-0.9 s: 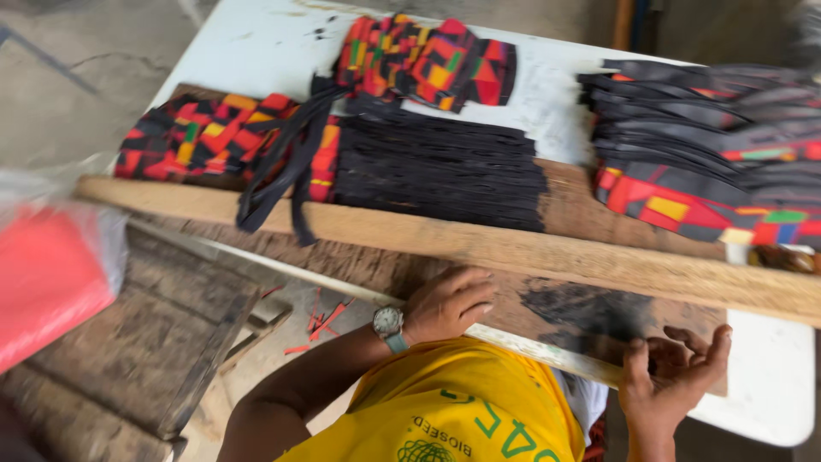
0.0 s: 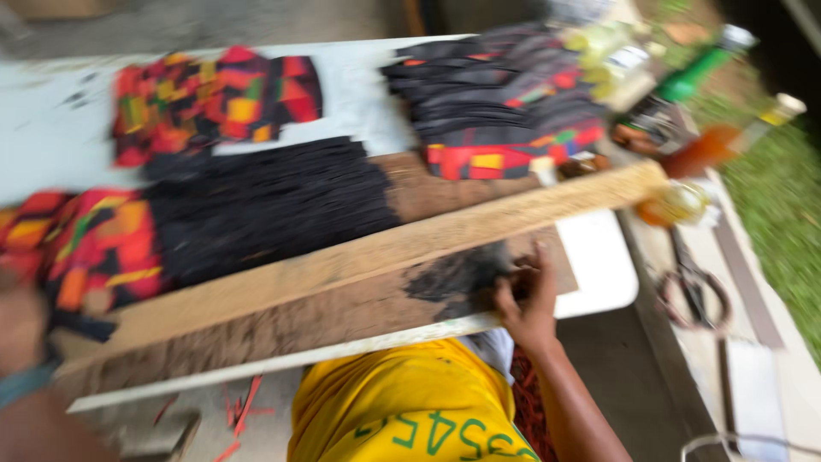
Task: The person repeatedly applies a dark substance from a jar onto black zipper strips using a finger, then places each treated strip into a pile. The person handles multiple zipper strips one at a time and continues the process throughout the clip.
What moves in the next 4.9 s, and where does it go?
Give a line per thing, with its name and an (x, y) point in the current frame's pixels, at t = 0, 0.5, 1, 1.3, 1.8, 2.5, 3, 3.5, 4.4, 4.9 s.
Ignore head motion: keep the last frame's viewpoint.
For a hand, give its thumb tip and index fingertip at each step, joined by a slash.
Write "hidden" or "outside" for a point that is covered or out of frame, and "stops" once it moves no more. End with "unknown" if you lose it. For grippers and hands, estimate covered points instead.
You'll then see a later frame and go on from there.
bundle of black zipper strips: (67, 327) (309, 126) (660, 118) (733, 111) (701, 116) (661, 84) stops
stack of black-edged patterned fabric panels: (498, 113) (498, 113) (498, 113) (498, 113) (498, 113) (498, 113) (516, 94) (518, 101) (494, 127) (493, 115)
left hand: (181, 187)/(145, 174) (306, 164)/(298, 143) (570, 154)/(566, 146) (620, 148)/(620, 128) (603, 149)/(609, 130) (601, 152)/(585, 123) (528, 134)/(507, 62) (542, 144)/(519, 105) (507, 169)/(507, 108) (514, 157)/(502, 99)
right hand: (503, 282)/(535, 243) (572, 365)/(545, 289) (636, 395)/(560, 316) (590, 365)/(550, 290) (581, 303)/(594, 261) (611, 215)/(656, 185) (549, 157)/(603, 86) (555, 159)/(622, 102) (617, 129)/(652, 97) (626, 53)/(625, 34)

